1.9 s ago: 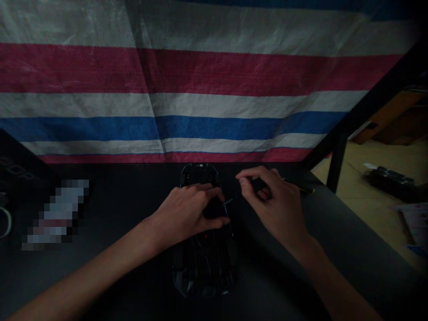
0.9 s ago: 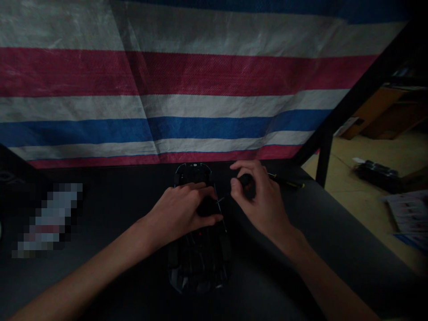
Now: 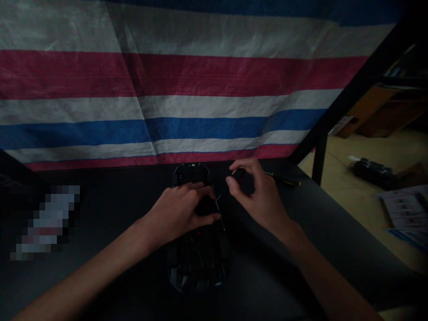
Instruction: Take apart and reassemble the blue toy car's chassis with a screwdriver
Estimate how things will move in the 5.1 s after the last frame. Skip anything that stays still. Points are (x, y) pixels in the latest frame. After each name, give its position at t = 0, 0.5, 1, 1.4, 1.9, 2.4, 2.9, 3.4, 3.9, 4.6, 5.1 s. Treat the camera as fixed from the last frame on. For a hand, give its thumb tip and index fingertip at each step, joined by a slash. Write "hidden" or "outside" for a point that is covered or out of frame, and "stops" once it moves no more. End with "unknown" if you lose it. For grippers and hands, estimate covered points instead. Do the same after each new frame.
black-handled screwdriver: (239, 181) (239, 185) (259, 180) (233, 199) (225, 201) (227, 202) (229, 203) (230, 203) (240, 185) (236, 167) (168, 188)
left hand: (220, 217)/(215, 200) (220, 217)/(214, 201) (219, 216)/(216, 202) (219, 217)/(218, 206) (216, 208)/(212, 203) (219, 200)/(213, 203) (221, 195)/(218, 196) (227, 198)/(220, 197) (235, 182)/(230, 188) (174, 190)/(169, 169) (176, 197)/(170, 171)
right hand: (230, 180)/(231, 172) (238, 188)/(242, 183) (260, 175)/(261, 159) (232, 193)/(222, 181) (223, 193)/(215, 183) (224, 193)/(216, 184) (225, 194)/(217, 184) (227, 193)/(221, 184) (241, 179)/(234, 167) (241, 163)/(242, 152) (169, 194)/(164, 183)

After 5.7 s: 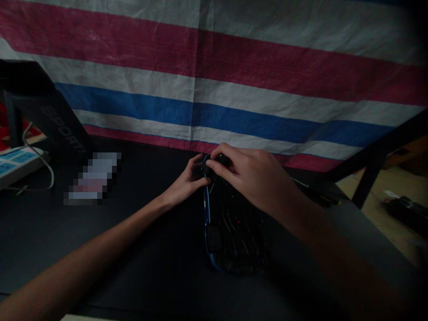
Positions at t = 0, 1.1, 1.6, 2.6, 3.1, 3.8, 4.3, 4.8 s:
right hand: (211, 166)/(212, 162) (218, 171)/(211, 165) (218, 173)/(209, 168) (213, 176)/(204, 174) (213, 175)/(203, 171) (214, 173)/(206, 168) (216, 173)/(210, 170) (217, 171)/(212, 167)

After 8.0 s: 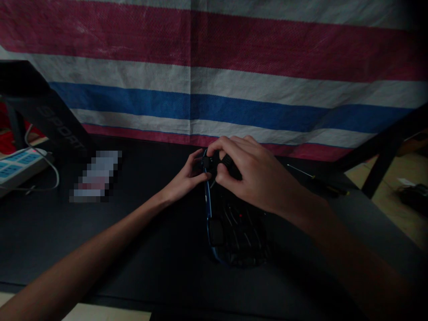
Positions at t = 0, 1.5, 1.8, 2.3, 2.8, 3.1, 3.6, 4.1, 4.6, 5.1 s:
right hand: (216, 166)/(210, 161) (218, 166)/(206, 161) (218, 166)/(208, 161) (217, 164)/(212, 160) (217, 166)/(212, 158) (220, 170)/(206, 162) (237, 173)/(218, 164) (237, 178)/(224, 169) (212, 162)/(199, 160) (212, 163)/(199, 155)

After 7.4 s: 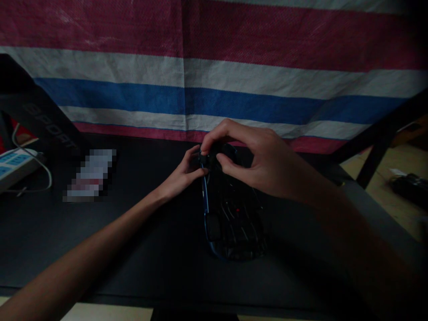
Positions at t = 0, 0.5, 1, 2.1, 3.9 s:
black-handled screwdriver: (215, 156) (222, 162) (205, 156) (208, 154) (195, 169)
right hand: (223, 159)/(204, 155) (229, 165)/(202, 161) (204, 154)/(192, 156) (203, 148)/(187, 147) (195, 178)/(194, 173)

